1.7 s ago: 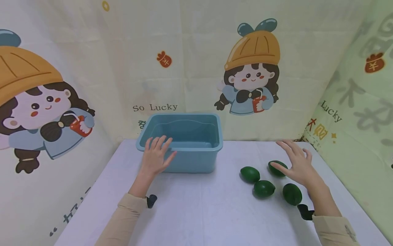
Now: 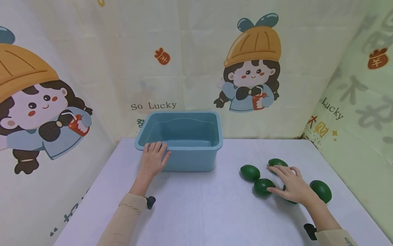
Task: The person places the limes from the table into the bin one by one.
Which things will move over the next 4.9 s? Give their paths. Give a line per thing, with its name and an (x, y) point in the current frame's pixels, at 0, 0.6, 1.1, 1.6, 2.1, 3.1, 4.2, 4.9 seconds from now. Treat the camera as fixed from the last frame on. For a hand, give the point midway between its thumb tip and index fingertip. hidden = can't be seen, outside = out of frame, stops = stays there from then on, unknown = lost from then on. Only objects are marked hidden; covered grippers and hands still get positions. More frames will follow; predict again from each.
green lime: (264, 187) (264, 187) (264, 187) (264, 187) (264, 187) (263, 187) (263, 184) (261, 178)
right hand: (270, 180) (268, 186) (265, 188) (265, 189) (266, 188) (264, 188) (263, 186) (262, 180)

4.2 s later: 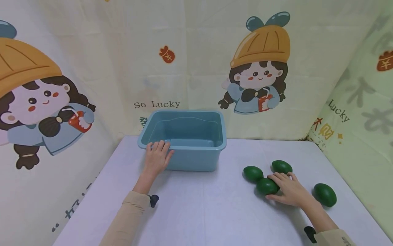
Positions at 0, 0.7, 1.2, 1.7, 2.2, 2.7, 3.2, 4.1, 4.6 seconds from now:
green lime: (268, 187) (266, 181) (264, 176) (262, 170) (257, 162) (251, 157) (247, 154) (240, 144) (236, 139)
right hand: (268, 189) (268, 183) (266, 179) (263, 173) (259, 165) (254, 160) (248, 156) (240, 146) (236, 142)

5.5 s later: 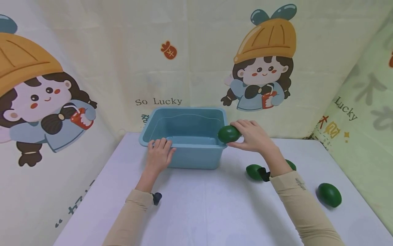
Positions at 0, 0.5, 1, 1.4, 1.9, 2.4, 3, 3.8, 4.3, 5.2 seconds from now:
green lime: (229, 134) (224, 131) (219, 130) (216, 130) (213, 130) (210, 130) (207, 130) (209, 143) stops
right hand: (229, 136) (223, 134) (219, 132) (216, 131) (213, 131) (209, 131) (206, 131) (203, 131) (204, 130) (213, 131)

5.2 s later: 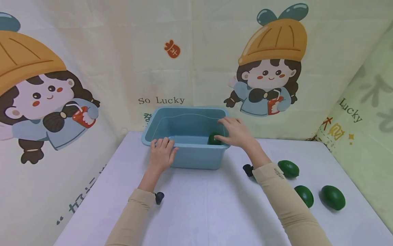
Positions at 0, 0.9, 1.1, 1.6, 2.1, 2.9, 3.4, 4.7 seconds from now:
right hand: (216, 131) (232, 136) (235, 136) (241, 140) (243, 147) (250, 155) (252, 160) (262, 172)

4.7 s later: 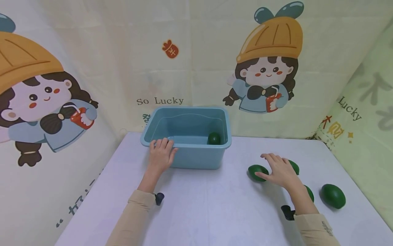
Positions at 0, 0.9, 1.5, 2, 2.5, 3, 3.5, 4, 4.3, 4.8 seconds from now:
green lime: (258, 173) (258, 173) (258, 173) (258, 173) (258, 173) (258, 173) (257, 172) (257, 168) (258, 166) (257, 161)
right hand: (261, 167) (262, 173) (262, 175) (262, 176) (262, 176) (262, 175) (261, 174) (261, 171) (262, 168) (262, 164)

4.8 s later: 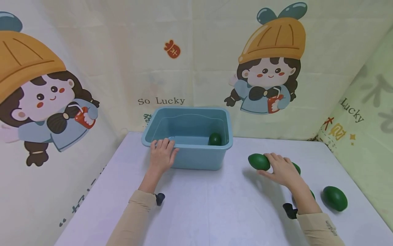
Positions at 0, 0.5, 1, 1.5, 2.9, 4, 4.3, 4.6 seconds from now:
green lime: (259, 162) (258, 158) (256, 153) (254, 149) (249, 136) (243, 132) (241, 131) (239, 130)

